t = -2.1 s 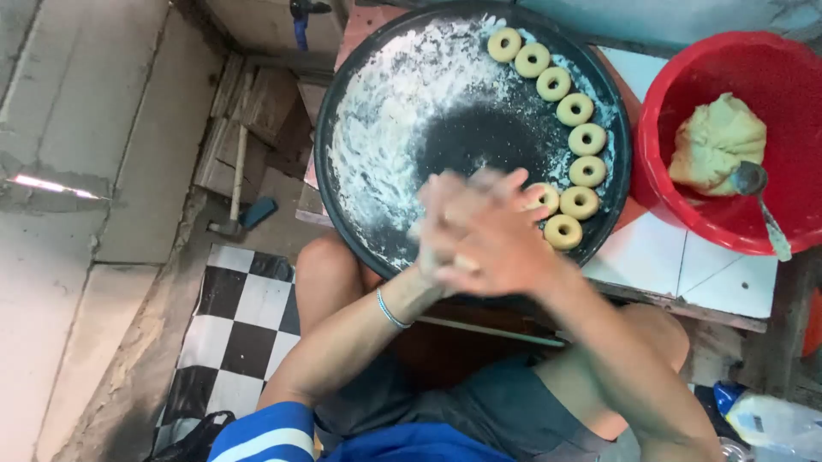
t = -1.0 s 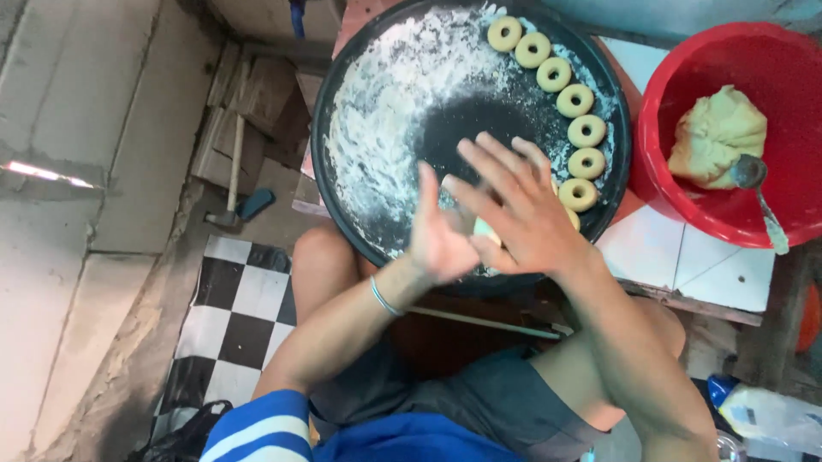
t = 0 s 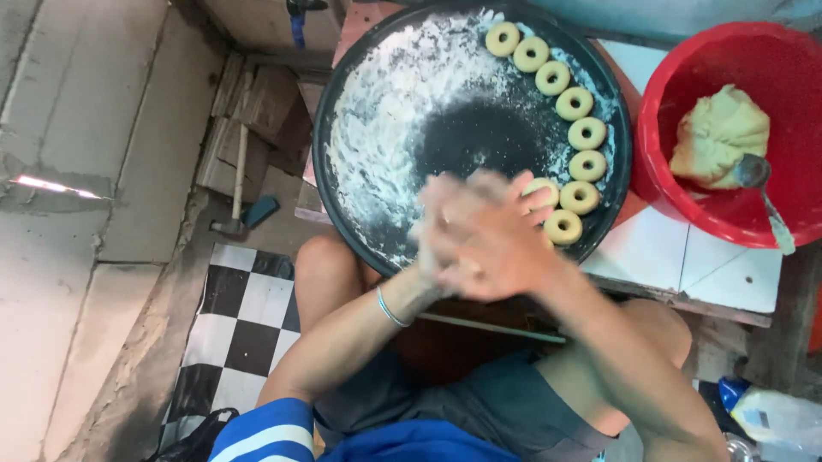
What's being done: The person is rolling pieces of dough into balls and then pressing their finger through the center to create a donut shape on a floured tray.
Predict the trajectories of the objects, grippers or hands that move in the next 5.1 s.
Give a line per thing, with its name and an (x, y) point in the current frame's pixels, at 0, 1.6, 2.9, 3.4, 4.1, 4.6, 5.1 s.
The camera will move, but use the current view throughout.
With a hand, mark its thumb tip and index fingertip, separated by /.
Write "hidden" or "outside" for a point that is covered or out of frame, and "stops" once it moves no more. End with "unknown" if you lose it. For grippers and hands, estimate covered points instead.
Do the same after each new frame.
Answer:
small dough ball: (471, 267) hidden (477, 258) (471, 252) (461, 242) (457, 234) hidden
left hand: (409, 165)/(498, 157) (425, 171)/(512, 157) (412, 172)/(508, 159) (398, 160)/(492, 148) (411, 178)/(495, 164) (380, 161)/(490, 139) (400, 168)/(505, 152)
right hand: (436, 274)/(411, 243) (458, 255)/(429, 217) (439, 274)/(420, 227) (449, 272)/(417, 232) (443, 268)/(415, 232) (516, 250)/(479, 166) (422, 285)/(402, 256)

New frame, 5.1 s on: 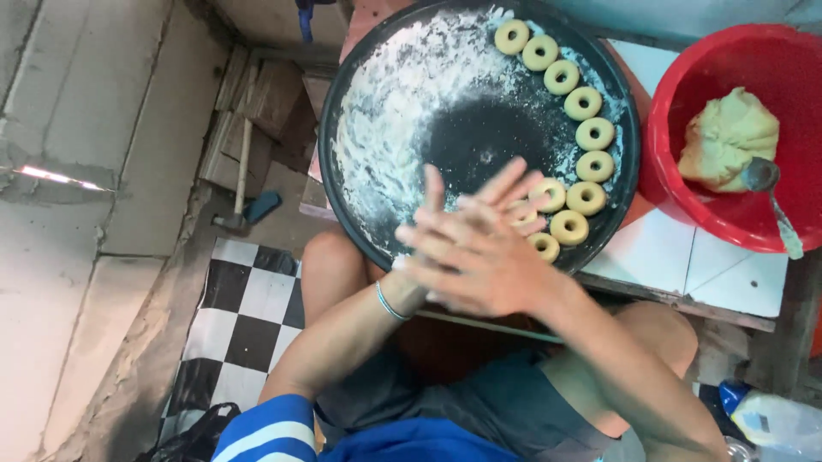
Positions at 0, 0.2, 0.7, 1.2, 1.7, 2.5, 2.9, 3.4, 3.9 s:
small dough ball: hidden hidden hidden (468, 241) (470, 266) (481, 256) (480, 248) (480, 254) (481, 260)
left hand: (411, 165)/(517, 152) (434, 166)/(532, 151) (419, 161)/(515, 144) (407, 162)/(506, 144) (427, 177)/(512, 159) unknown
right hand: (431, 283)/(412, 253) (453, 268)/(431, 220) (438, 287)/(412, 251) (446, 279)/(419, 245) (451, 286)/(421, 243) (448, 277)/(426, 232) (459, 275)/(443, 233) (433, 298)/(403, 270) (448, 273)/(426, 230)

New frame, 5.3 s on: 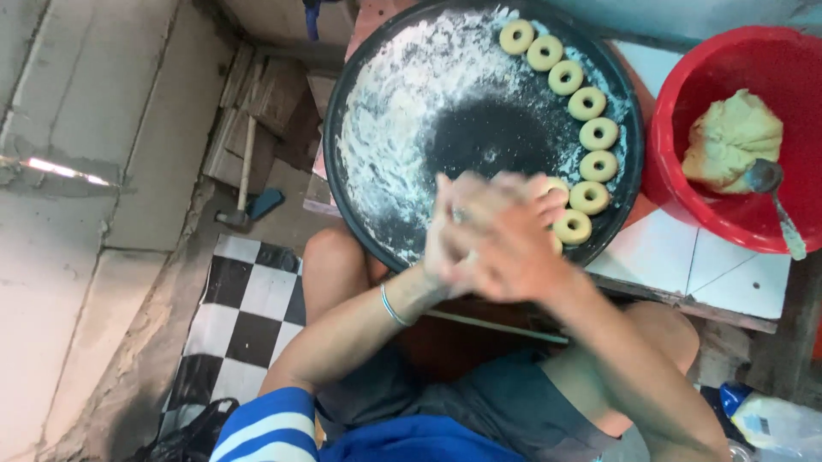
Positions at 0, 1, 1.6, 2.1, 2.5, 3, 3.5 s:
small dough ball: hidden hidden (464, 264) (473, 242) (494, 252) (485, 259) (477, 267)
right hand: (449, 263)/(427, 231) (448, 300)/(415, 257) (446, 304)/(430, 265) (446, 276)/(418, 246) (463, 264)/(438, 224) (455, 275)/(425, 241) (445, 275)/(423, 243)

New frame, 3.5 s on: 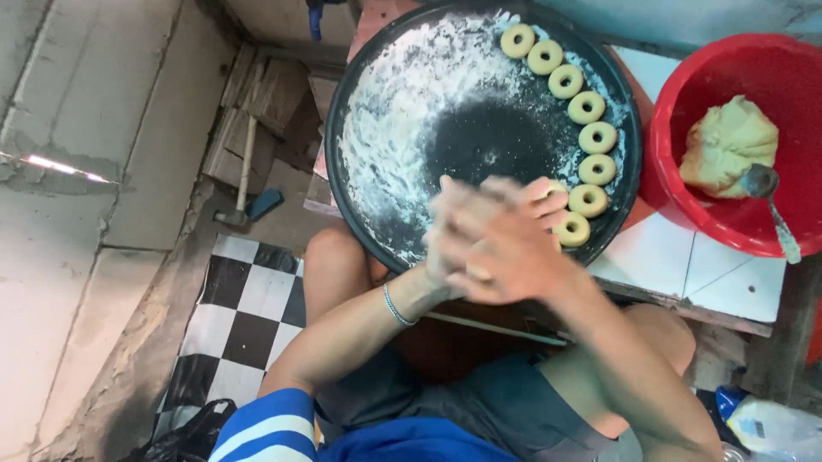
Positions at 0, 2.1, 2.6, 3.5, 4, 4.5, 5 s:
small dough ball: (478, 272) (482, 254) (476, 241) (485, 265) (487, 259) (488, 253) (473, 251)
left hand: (423, 169)/(519, 159) (423, 165)/(524, 175) (412, 152)/(522, 139) (414, 162)/(520, 153) (410, 148)/(515, 143) (415, 163)/(517, 165) (416, 161)/(526, 153)
right hand: (446, 280)/(425, 247) (539, 265)/(500, 192) (455, 271)/(433, 233) (459, 288)/(437, 243) (446, 289)/(418, 259) (461, 268)/(445, 225) (473, 271)/(442, 210)

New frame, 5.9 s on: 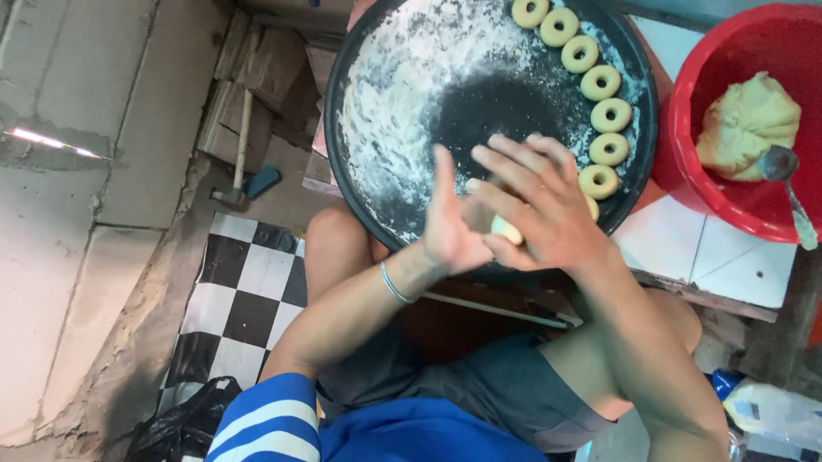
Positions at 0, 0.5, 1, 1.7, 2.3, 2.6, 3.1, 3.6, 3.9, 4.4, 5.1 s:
small dough ball: (506, 230) (471, 249) (496, 229) (500, 225) (491, 248) (480, 236) (507, 231) (490, 241) (496, 242) (505, 245) (506, 237)
left hand: (448, 155)/(535, 158) (438, 149)/(535, 149) (455, 155)/(515, 162) (426, 145)/(536, 150) (439, 149)/(564, 144) (431, 138)/(551, 137) (450, 158)/(555, 181) (442, 146)/(558, 157) (459, 154)/(554, 185) (445, 155)/(553, 167) (442, 143)/(544, 138)
right hand: (477, 246)/(465, 190) (444, 275)/(440, 235) (482, 260)/(452, 205) (471, 254)/(456, 197) (453, 273)/(429, 241) (464, 269)/(443, 238) (477, 245)/(469, 194) (461, 263)/(452, 233) (477, 235)/(479, 183) (465, 251)/(468, 208) (468, 251)/(467, 205)

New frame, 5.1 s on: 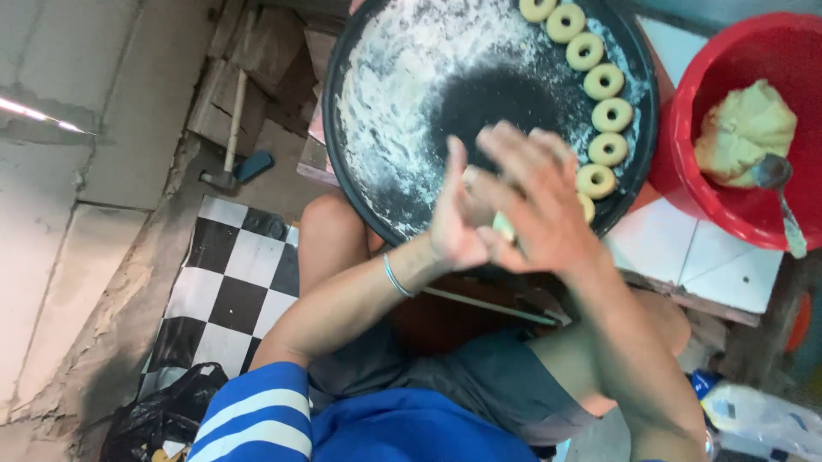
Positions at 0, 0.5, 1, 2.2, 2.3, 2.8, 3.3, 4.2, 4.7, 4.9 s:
small dough ball: (503, 226) (487, 223) (482, 245) (321, 103) (324, 101) (320, 103) (336, 104) (469, 185) stops
left hand: (443, 127)/(546, 128) (425, 128)/(546, 127) (435, 129)/(543, 141) (218, 79)/(311, 15) (223, 77)/(311, 15) (221, 74)/(293, 28) (238, 71)/(322, 12) (406, 113)/(512, 101) (414, 113)/(517, 104) (415, 111)/(517, 102)
right hand: (465, 238)/(465, 192) (584, 261)/(511, 161) (451, 269)/(440, 219) (408, 142)/(395, 108) (409, 138)/(396, 106) (357, 167)/(359, 132) (362, 151)/(362, 128) (483, 226)/(489, 175) (476, 232)/(479, 186) (476, 235)/(479, 188)

